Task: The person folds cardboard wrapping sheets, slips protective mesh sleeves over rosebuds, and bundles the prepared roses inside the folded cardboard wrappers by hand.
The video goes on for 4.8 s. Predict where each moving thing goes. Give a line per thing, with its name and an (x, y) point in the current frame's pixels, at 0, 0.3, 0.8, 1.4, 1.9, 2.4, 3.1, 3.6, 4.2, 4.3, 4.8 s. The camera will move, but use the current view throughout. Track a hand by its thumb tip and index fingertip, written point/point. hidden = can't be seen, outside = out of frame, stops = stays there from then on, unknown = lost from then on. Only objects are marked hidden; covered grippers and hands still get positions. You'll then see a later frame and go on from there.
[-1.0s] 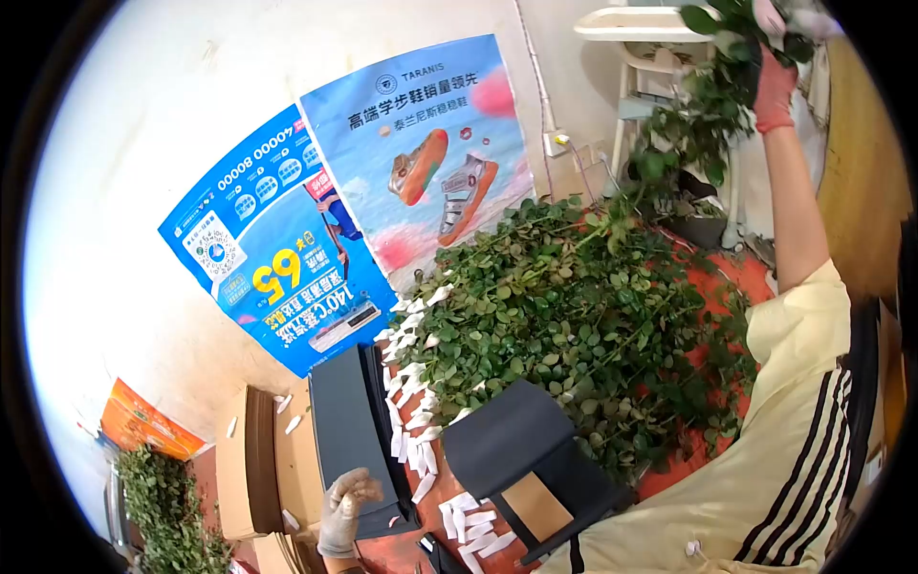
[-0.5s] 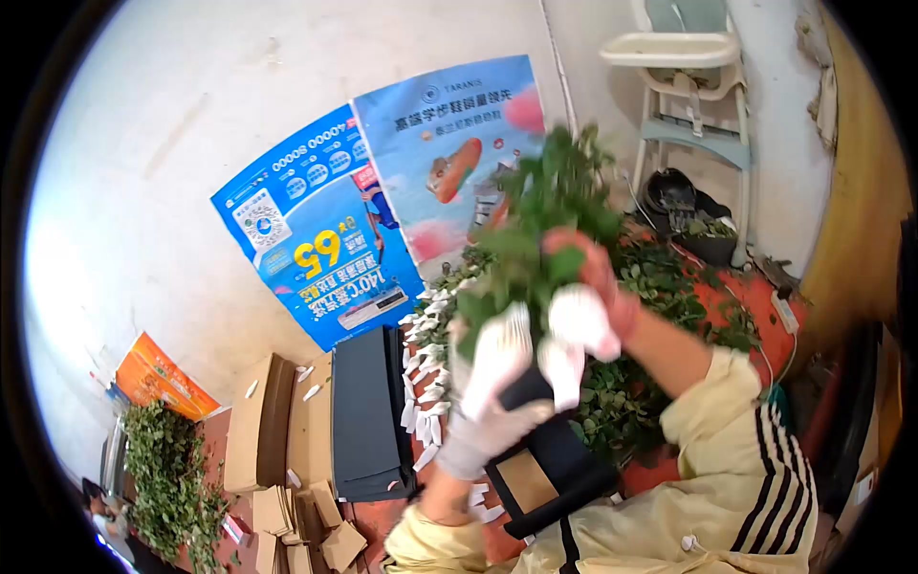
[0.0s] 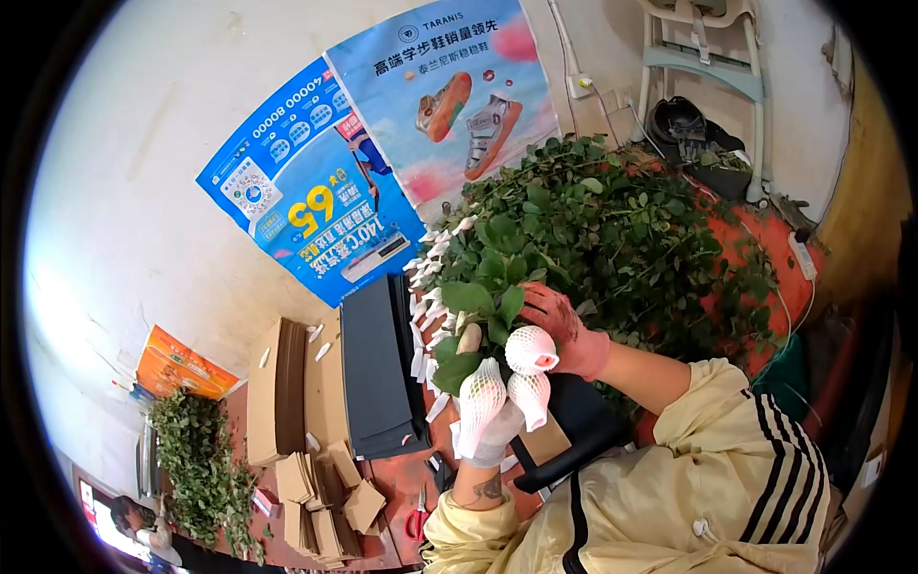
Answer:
bunch of leafy roses with white mesh sleeves: (491, 309) (496, 316) (499, 334) (504, 316) (510, 290) (568, 272) (504, 281) (451, 315) (437, 336) (451, 326) (448, 304)
single leafy rose with white mesh sleeve: hidden hidden hidden (545, 287) (559, 273) (621, 250) (568, 246) (527, 235) (798, 117) (805, 120) hidden
left hand: (533, 367)/(476, 327) (507, 383)/(474, 334) (466, 364)/(489, 333) (550, 407)/(460, 330) (553, 353)/(506, 316) (604, 355)/(577, 313) (575, 343)/(527, 297) (454, 356)/(445, 336) (410, 360)/(394, 339) (406, 357)/(403, 331) (485, 330)/(463, 311)
right hand: (521, 351)/(507, 308) (530, 366)/(509, 324) (528, 381)/(512, 339) (534, 352)/(531, 289) (558, 322)/(525, 314) (616, 309)/(583, 292) (546, 336)/(536, 301) (542, 261)/(535, 218) (842, 144)/(840, 123) (852, 156)/(856, 138) (507, 354)/(470, 284)

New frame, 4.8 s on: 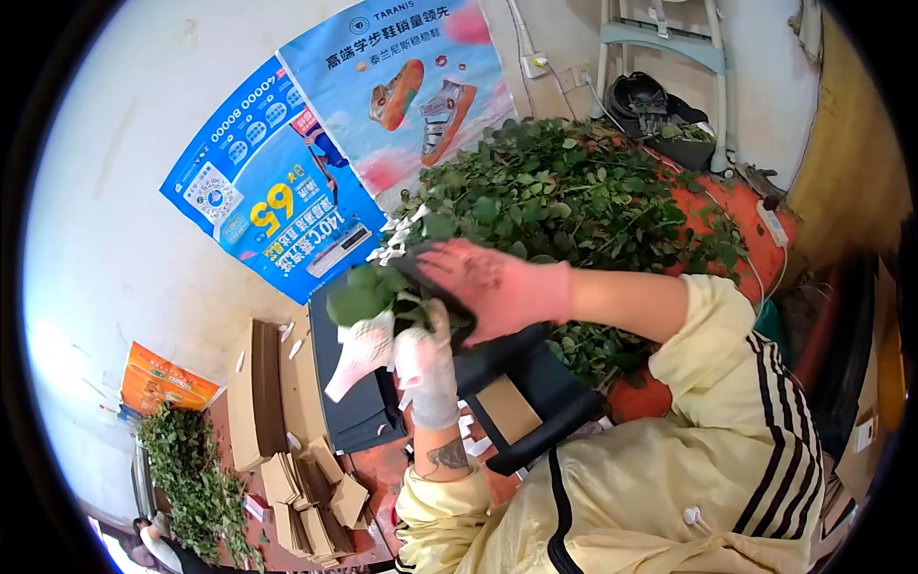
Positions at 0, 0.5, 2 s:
bunch of leafy roses with white mesh sleeves: (394, 287) (592, 60) (523, 398)
left hand: (433, 311)/(410, 294) (474, 414)/(442, 353) (486, 432)/(478, 413)
right hand: (459, 333)/(415, 266) (631, 7)/outside (559, 396)/(534, 395)

